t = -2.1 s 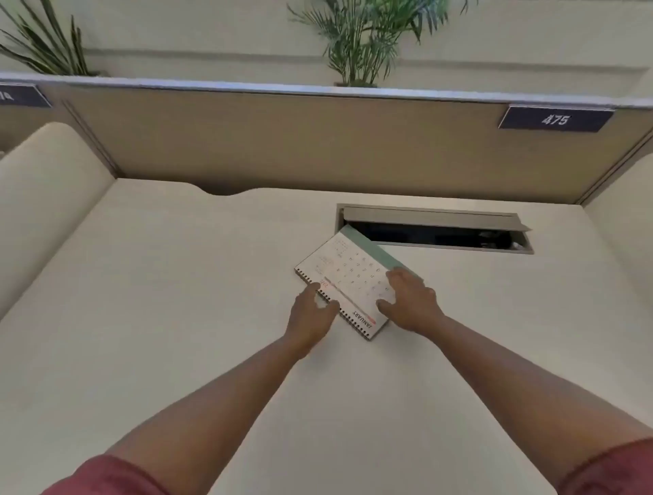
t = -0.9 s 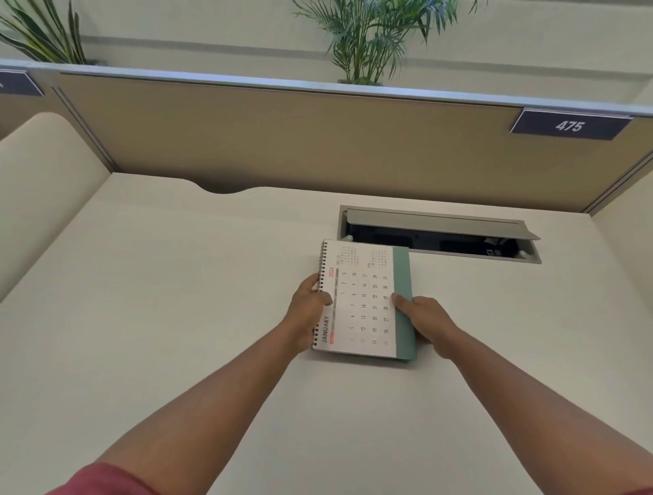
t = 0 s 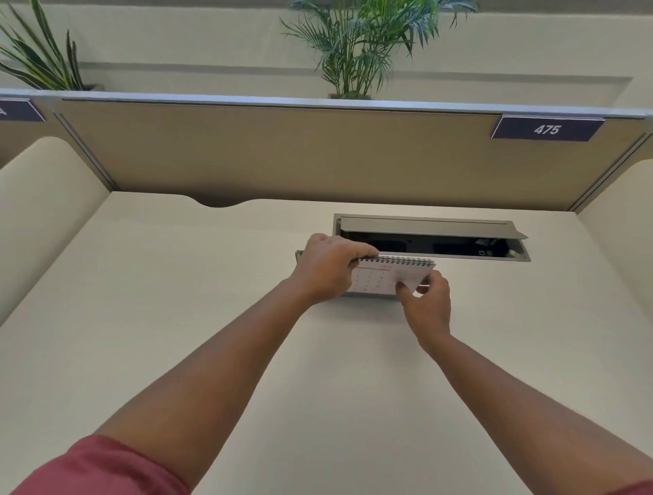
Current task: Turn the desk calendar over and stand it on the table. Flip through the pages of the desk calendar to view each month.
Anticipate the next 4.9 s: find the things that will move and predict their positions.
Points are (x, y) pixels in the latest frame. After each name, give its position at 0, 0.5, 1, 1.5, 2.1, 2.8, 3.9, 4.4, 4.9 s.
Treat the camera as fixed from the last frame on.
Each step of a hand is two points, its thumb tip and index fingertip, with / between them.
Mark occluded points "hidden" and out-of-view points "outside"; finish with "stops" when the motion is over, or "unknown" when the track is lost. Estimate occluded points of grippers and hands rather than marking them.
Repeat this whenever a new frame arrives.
spiral-bound desk calendar: (367, 276) (356, 272) (348, 274) (357, 275) (336, 278) (357, 278) (352, 284) stops
left hand: (353, 256)/(376, 248) (344, 249)/(346, 247) (312, 227)/(307, 231) (338, 256)/(317, 279) (346, 251)/(333, 218) (286, 247)/(294, 272) (292, 277)/(310, 285) (285, 280)/(310, 291) (294, 309)/(309, 289)
right hand: (400, 281)/(414, 275) (395, 275)/(404, 282) (403, 282)/(402, 286) (352, 309)/(407, 258) (374, 320)/(358, 303) (397, 302)/(403, 289) (393, 309)/(393, 291) (390, 311)/(393, 290) (398, 320)/(395, 299)

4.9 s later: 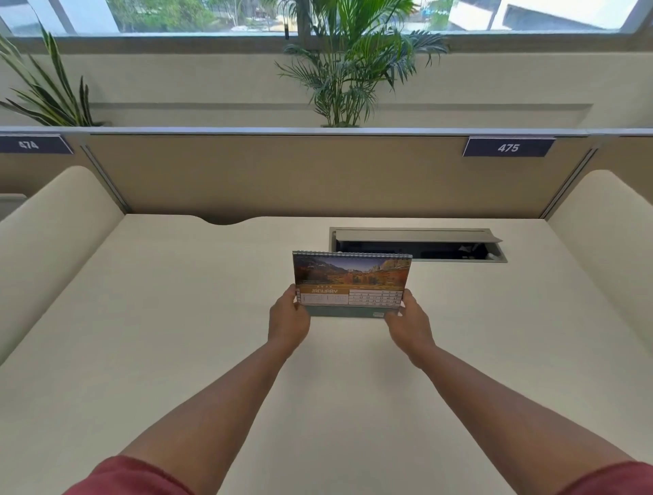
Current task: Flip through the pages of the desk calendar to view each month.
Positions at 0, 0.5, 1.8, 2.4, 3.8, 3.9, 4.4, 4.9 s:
left hand: (297, 307)/(309, 289) (307, 302)/(301, 307) (288, 254)/(304, 276) (309, 287)/(298, 297) (304, 246)/(306, 243) (303, 247)/(306, 247) (294, 265)/(302, 277) (296, 265)/(291, 282)
right hand: (390, 313)/(386, 294) (392, 298)/(390, 308) (399, 286)/(395, 281) (396, 300)/(406, 289) (408, 280)/(405, 281) (407, 282)/(406, 281) (405, 291)/(401, 289) (400, 294)/(406, 301)

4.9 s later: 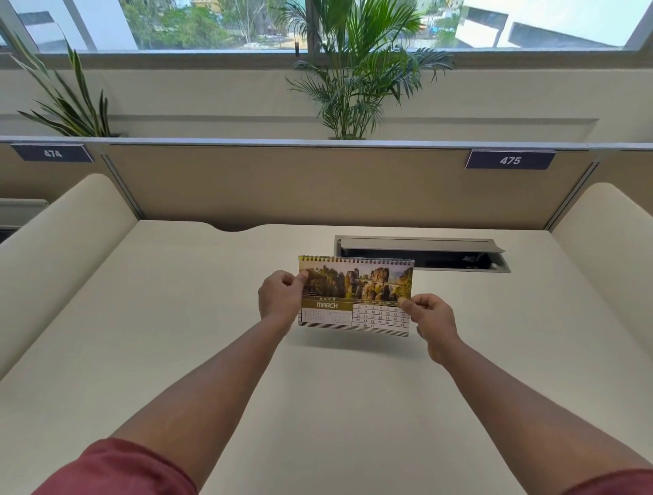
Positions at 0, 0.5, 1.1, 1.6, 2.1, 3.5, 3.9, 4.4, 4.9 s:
left hand: (301, 270)/(297, 287) (285, 270)/(299, 283) (300, 270)/(309, 256) (293, 269)/(301, 258) (300, 263)/(305, 259) (294, 248)/(303, 265) (305, 269)/(309, 260) (300, 268)/(304, 258) (302, 267)/(302, 255)
right hand: (402, 300)/(408, 307) (412, 294)/(399, 300) (408, 290)/(397, 294) (404, 285)/(387, 291) (405, 283)/(389, 289) (400, 295)/(399, 301) (423, 279)/(400, 294) (405, 291)/(410, 292) (395, 297)/(404, 303)

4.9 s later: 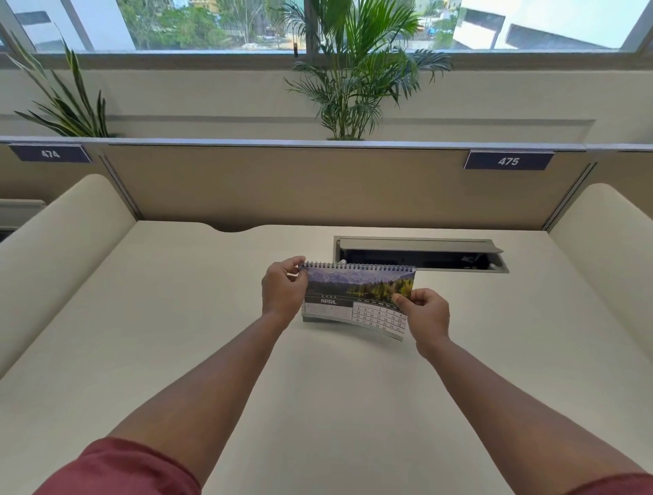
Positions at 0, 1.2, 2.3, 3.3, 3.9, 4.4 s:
left hand: (301, 267)/(301, 256) (278, 286)/(283, 276) (304, 249)/(301, 245) (308, 286)/(302, 295) (298, 284)/(297, 294) (307, 288)/(302, 300)
right hand: (394, 297)/(404, 303) (405, 286)/(404, 296) (407, 278)/(410, 278) (406, 300)/(412, 297) (402, 300)/(401, 308) (404, 298)/(412, 300)

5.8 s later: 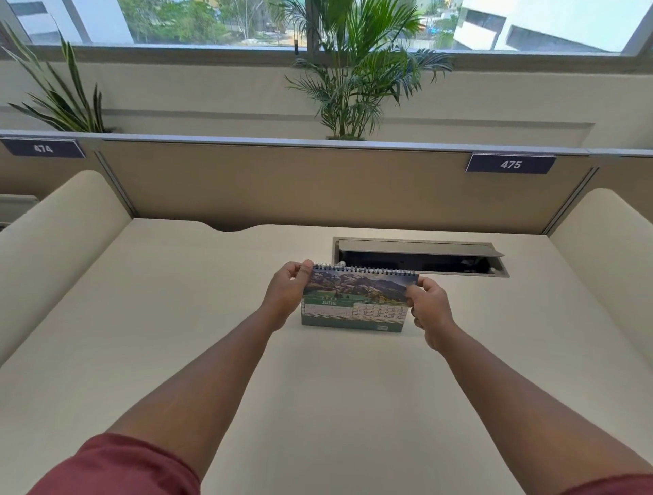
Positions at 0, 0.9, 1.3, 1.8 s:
spiral-bound desk calendar: (357, 298) (360, 294) (358, 285) (358, 284)
left hand: (309, 261)/(311, 278) (305, 285)/(323, 292) (303, 281)/(321, 285) (307, 285)/(324, 287)
right hand: (412, 291)/(403, 288) (405, 324)/(394, 305) (402, 322)/(392, 299) (403, 322)/(392, 298)

